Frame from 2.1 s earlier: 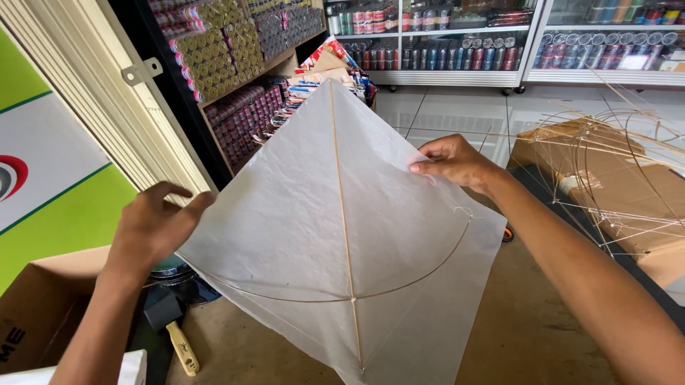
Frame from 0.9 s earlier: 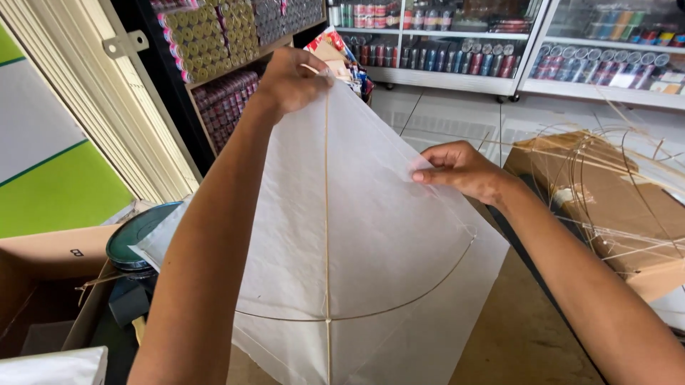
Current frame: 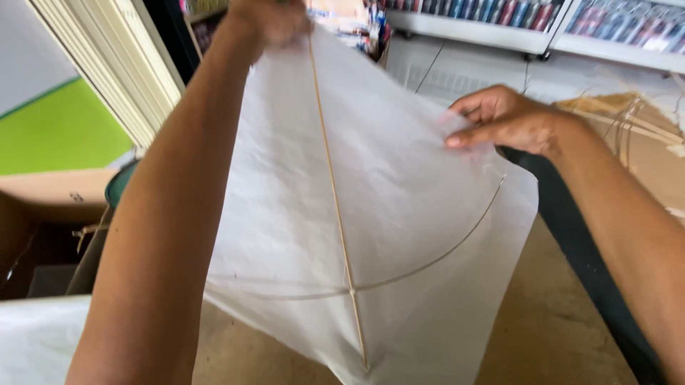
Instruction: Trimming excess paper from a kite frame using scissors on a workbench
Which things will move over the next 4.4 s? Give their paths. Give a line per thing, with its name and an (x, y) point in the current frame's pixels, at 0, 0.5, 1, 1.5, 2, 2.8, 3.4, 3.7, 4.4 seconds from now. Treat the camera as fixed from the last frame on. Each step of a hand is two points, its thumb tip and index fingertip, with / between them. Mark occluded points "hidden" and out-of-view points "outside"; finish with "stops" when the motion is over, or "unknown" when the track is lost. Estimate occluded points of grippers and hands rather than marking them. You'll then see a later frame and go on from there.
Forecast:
white paper kite with bamboo frame: (340, 225) (340, 219) (338, 223) (344, 220) (337, 227) (340, 249) (342, 249) (367, 250) (369, 262)
left hand: (304, 24)/(295, 21) (281, 37)/(275, 20) (279, 36)/(269, 21) (276, 32)/(264, 21) (255, 46)/(247, 33) (252, 100)/(245, 89) (246, 108)/(238, 94) (260, 124)/(243, 106) (264, 155)/(252, 155)
right hand: (455, 145)/(441, 121) (430, 139)/(420, 119) (421, 191)/(415, 188) (402, 277)/(395, 278) (437, 229)/(433, 214) (468, 232)/(469, 206) (471, 255)/(470, 224) (497, 236)/(488, 210) (501, 226)/(489, 202)

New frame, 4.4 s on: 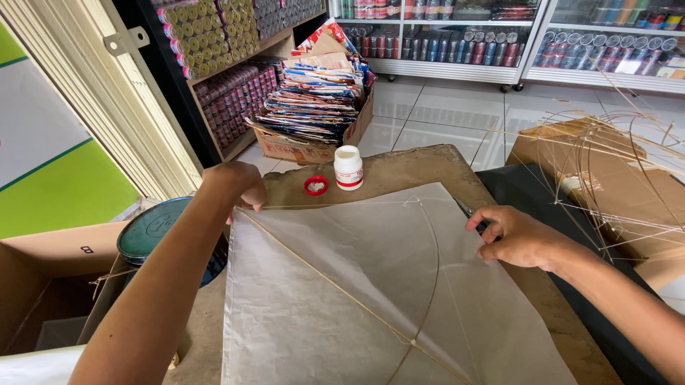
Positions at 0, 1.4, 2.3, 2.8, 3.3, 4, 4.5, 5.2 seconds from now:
white paper kite with bamboo frame: (359, 299) (355, 303) (357, 306) (359, 310) (380, 307) (378, 308) stops
black and orange scissors: (477, 222) (478, 218) (480, 210) (490, 219) (612, 260) (637, 306) (641, 317) (610, 320)
left hand: (256, 205)/(245, 206) (420, 330)/(424, 307) (531, 345)/(527, 326) (519, 328)/(528, 330) (491, 315)/(491, 313) (479, 308)/(494, 280) (452, 362)/(453, 361) (446, 354)/(444, 362)
right hand: (482, 255)/(469, 233) (481, 235)/(485, 221) (480, 231)/(484, 219) (493, 239)/(495, 234) (559, 306)/(534, 292) (566, 356)/(558, 331) (588, 364)/(582, 339) (572, 375)/(567, 338)

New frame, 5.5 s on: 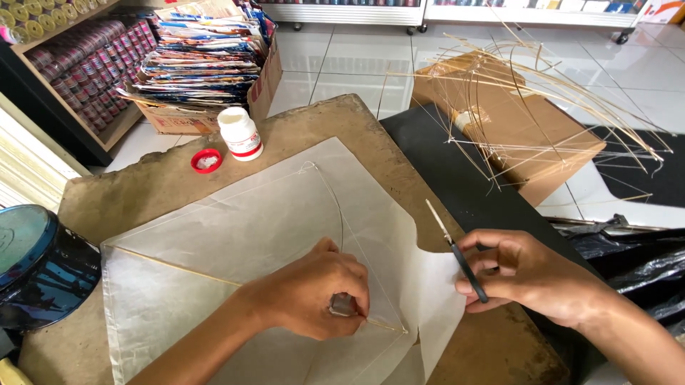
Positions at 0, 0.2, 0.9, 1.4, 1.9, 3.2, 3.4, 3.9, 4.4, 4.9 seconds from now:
white paper kite with bamboo frame: (273, 291) (274, 293) (274, 292) (276, 292) (276, 293) (277, 291) (277, 292) (275, 293) (279, 288) (278, 272)
black and orange scissors: (456, 252) (456, 251) (468, 236) (478, 259) (477, 263) (460, 273) (451, 297) (449, 310) (456, 311) (450, 278)
left hand: (357, 322)/(354, 329) (369, 304)/(369, 304) (398, 240)/(419, 237) (380, 191)/(380, 159) (371, 185)/(356, 147) (376, 207)/(366, 163) (372, 201)/(365, 167) (359, 170)/(358, 171) (355, 162)/(354, 164) (338, 147)/(342, 151)
right hand: (457, 286)/(451, 267) (454, 288)/(452, 264) (464, 274)/(458, 253) (472, 294)/(469, 269) (470, 297)/(461, 261) (457, 305)/(460, 306) (455, 328)/(463, 323) (456, 333)/(449, 330) (462, 330)/(473, 342) (471, 298)/(464, 305)

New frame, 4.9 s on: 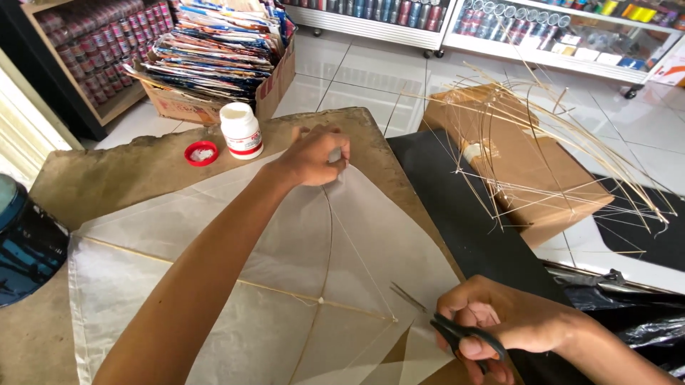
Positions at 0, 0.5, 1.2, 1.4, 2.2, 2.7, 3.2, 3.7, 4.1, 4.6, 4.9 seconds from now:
white paper kite with bamboo frame: (257, 282) (261, 279) (262, 280) (262, 281) (269, 282) stops
black and orange scissors: (441, 323) (456, 354) (457, 354) (455, 353) (456, 352) (452, 358) (446, 353) (445, 352) (446, 347) stops
left hand: (341, 160)/(345, 165) (361, 178)/(367, 170) (432, 250)/(435, 246) (433, 258)/(432, 256) (449, 277)/(453, 271) (454, 272)/(450, 273) stops
right hand: (462, 352)/(452, 354) outside/(478, 379) outside/(488, 377) (479, 381)/(477, 380) outside outside outside outside (453, 380)/outside outside (455, 374)/(473, 383)

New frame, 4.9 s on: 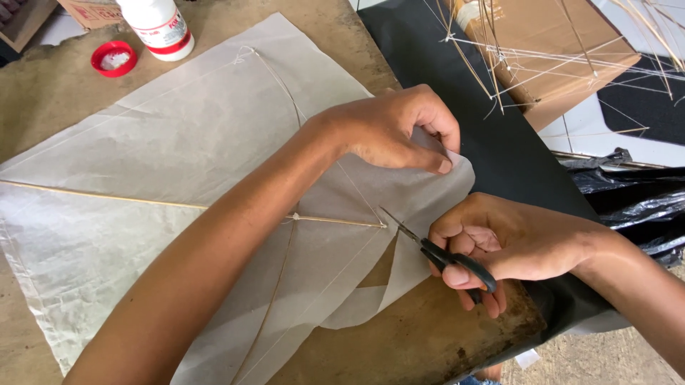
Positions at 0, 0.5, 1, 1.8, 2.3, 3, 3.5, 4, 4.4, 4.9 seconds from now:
black and orange scissors: (430, 249) (430, 250) (426, 246) (421, 241) (422, 242) (415, 244) (412, 243) (411, 241) (409, 240) (405, 236)
left hand: (448, 167)/(441, 172) (448, 166)/(443, 171) (450, 167)/(445, 172) (445, 157)/(458, 155) (320, 127)/(338, 108) (317, 153)/(318, 125) (309, 150)/(343, 135) stops
right hand: (444, 278)/(465, 283) (437, 289)/(461, 287) (431, 283)/(451, 283) (427, 283)/(452, 280) (427, 275)/(451, 273) (417, 276)/(444, 281) (414, 276)/(445, 279) (410, 277)/(447, 283) (409, 272)/(443, 280) (404, 269)/(439, 277)

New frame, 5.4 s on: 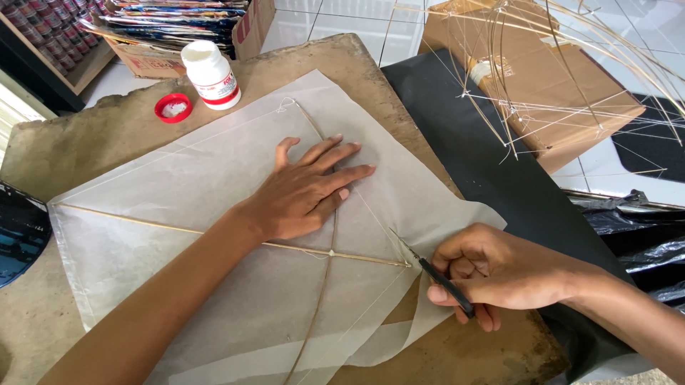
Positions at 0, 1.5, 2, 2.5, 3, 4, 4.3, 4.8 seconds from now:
black and orange scissors: (427, 267) (418, 261) (418, 257) (419, 258) (417, 255) (408, 250) (409, 245) (407, 243)
right hand: (424, 297)/(460, 304) (414, 288)/(453, 295) (412, 277)/(456, 282) (412, 283)/(454, 288) (409, 278)/(446, 288) (400, 275)/(436, 285) (401, 268)/(437, 278) (399, 266)/(435, 274)

